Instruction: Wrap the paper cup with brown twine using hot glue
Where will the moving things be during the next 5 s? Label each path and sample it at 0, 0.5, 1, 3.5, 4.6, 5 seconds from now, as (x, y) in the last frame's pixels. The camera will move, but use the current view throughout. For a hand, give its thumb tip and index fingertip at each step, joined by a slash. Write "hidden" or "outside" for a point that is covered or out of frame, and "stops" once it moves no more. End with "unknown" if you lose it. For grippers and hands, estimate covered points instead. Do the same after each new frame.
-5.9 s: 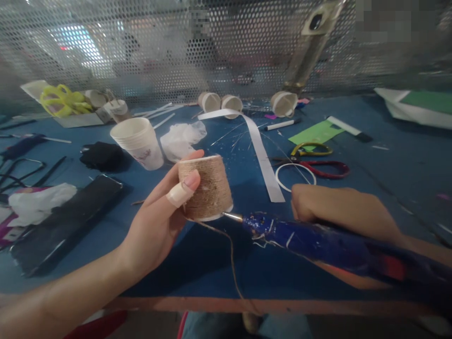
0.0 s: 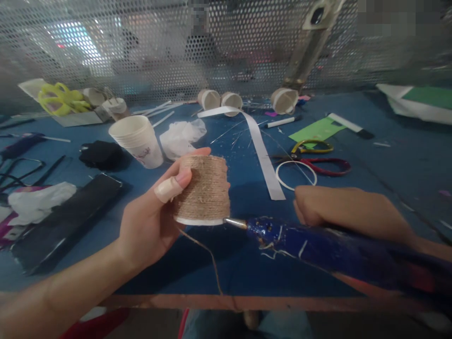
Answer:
twine-wrapped paper cup: (202, 190) (201, 189) (195, 179) (208, 211) (214, 214) (220, 220)
blue hot glue gun: hidden hidden (309, 222) (268, 206) stops
brown twine strand: (211, 254) (209, 252) (204, 253) hidden (269, 236) (268, 239)
left hand: (193, 166)/(207, 153) (192, 169)/(207, 150) (193, 161)/(197, 147) (219, 191)/(215, 168) (210, 181)/(222, 165) (208, 185)/(226, 163)

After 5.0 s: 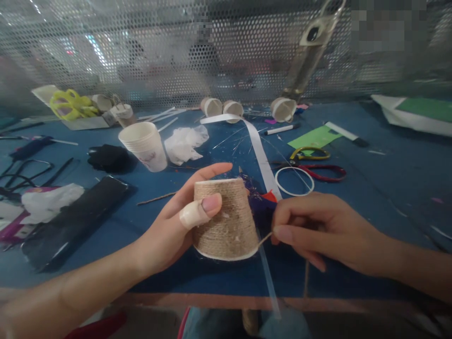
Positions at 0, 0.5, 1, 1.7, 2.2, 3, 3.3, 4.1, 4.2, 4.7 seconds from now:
twine-wrapped paper cup: (225, 219) (235, 235) (237, 236) (217, 201) (213, 198) (209, 196) stops
blue hot glue gun: (264, 209) (264, 209) (264, 209) (261, 204) (274, 178) (329, 231) (327, 237) (322, 247) stops
brown twine strand: (267, 237) (316, 287) (316, 287) (271, 257) (251, 262) (237, 259) (237, 258) (254, 259) (257, 260) (249, 256)
left hand: (215, 188)/(230, 169) (217, 213)/(239, 172) (223, 209)/(242, 174) (209, 170)/(230, 172) (208, 172)/(221, 170) (203, 164)/(218, 173) (200, 161)/(216, 170) (202, 164)/(209, 168) (202, 166)/(209, 167) (200, 162)/(208, 165)
right hand: (266, 231)/(285, 247) (262, 246)/(281, 258) (267, 245)/(275, 258) (271, 208)/(264, 196) (284, 187)/(279, 174) (289, 232)/(316, 239) unknown

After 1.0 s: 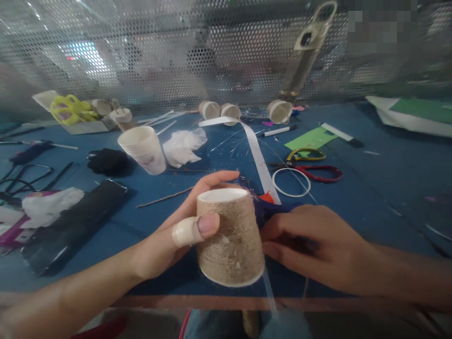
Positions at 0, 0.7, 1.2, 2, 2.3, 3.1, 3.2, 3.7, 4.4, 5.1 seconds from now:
twine-wrapped paper cup: (230, 237) (212, 204) (208, 201) (205, 199) (204, 197) (205, 201) (206, 202) (203, 199) stops
blue hot glue gun: (267, 210) (257, 206) (269, 180) (317, 231) (315, 236) (312, 246) (311, 246) (310, 245) (309, 238) (268, 193)
brown twine strand: (307, 285) (262, 257) (245, 263) (232, 260) (232, 259) (248, 259) (251, 260) (243, 257) (221, 255) (220, 260)
left hand: (215, 211)/(236, 177) (203, 174)/(224, 175) (202, 176)/(216, 173) (199, 168)/(214, 176) (195, 165)/(212, 173) (197, 168)/(206, 171) (197, 170)/(205, 170) (195, 166)/(204, 169) (190, 168)/(204, 167) (191, 164)/(205, 167)
right hand: (260, 246)/(269, 258) (266, 209)/(259, 198) (279, 189)/(274, 176) (281, 233)/(306, 239) unknown

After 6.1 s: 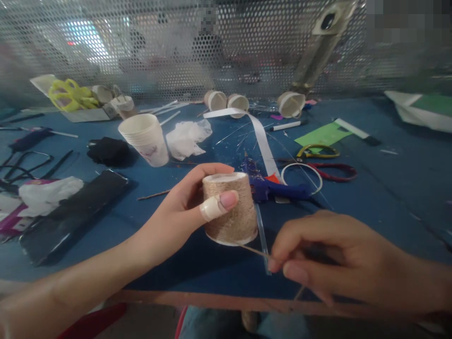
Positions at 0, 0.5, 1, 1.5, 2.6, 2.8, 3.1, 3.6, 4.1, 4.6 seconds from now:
twine-wrapped paper cup: (230, 209) (241, 216) (243, 216) (247, 216) (251, 215) (251, 215) (247, 215) (244, 215) (241, 213) (221, 202)
brown twine strand: (256, 251) (280, 246) (285, 239) (284, 233) (319, 267) (315, 266) (315, 268) (319, 273) (321, 275) (289, 260)
left hand: (230, 190)/(232, 176) (245, 192)/(245, 189) (244, 189)/(246, 191) (253, 187)/(248, 190) (247, 189)/(248, 187) (243, 188)/(246, 183) (240, 187)/(246, 183) (250, 195)/(244, 184) (249, 192)/(236, 176) (235, 183)/(219, 177)
right hand: (268, 265)/(267, 274) (280, 243)/(295, 259) (287, 232)/(301, 248) (279, 229)/(297, 241) (274, 231)/(299, 240) (277, 227)/(297, 241) (274, 227)/(292, 240) (266, 224)/(297, 238) (271, 226)/(291, 232) (284, 194)/(269, 181)

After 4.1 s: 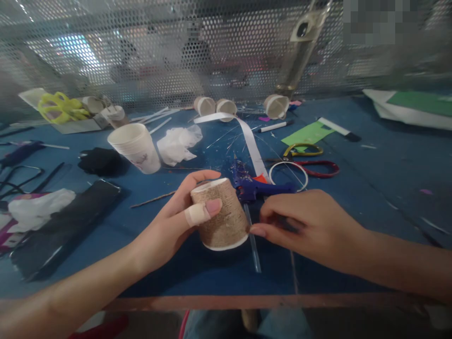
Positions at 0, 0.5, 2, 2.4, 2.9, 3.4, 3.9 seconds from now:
twine-wrapped paper cup: (220, 214) (204, 205) (198, 194) (199, 195) (200, 196) (202, 198) (199, 196)
blue hot glue gun: (254, 189) (250, 189) (306, 228) (304, 233) (306, 236) (304, 242) (305, 241)
brown twine strand: (293, 266) (264, 254) (230, 256) (235, 256) (238, 256) (241, 258) (233, 254)
left hand: (223, 194)/(218, 180) (213, 187)/(203, 182) (197, 167)/(207, 173) (192, 169)/(205, 174) (193, 168)/(206, 173) (198, 171)/(204, 172) (192, 166)/(199, 167)
right hand: (248, 225)/(270, 229) (267, 193)/(253, 182) (278, 227)/(302, 231) (275, 227)/(303, 230) (275, 234)/(295, 234) (275, 228)/(296, 234) (278, 228)/(298, 233)

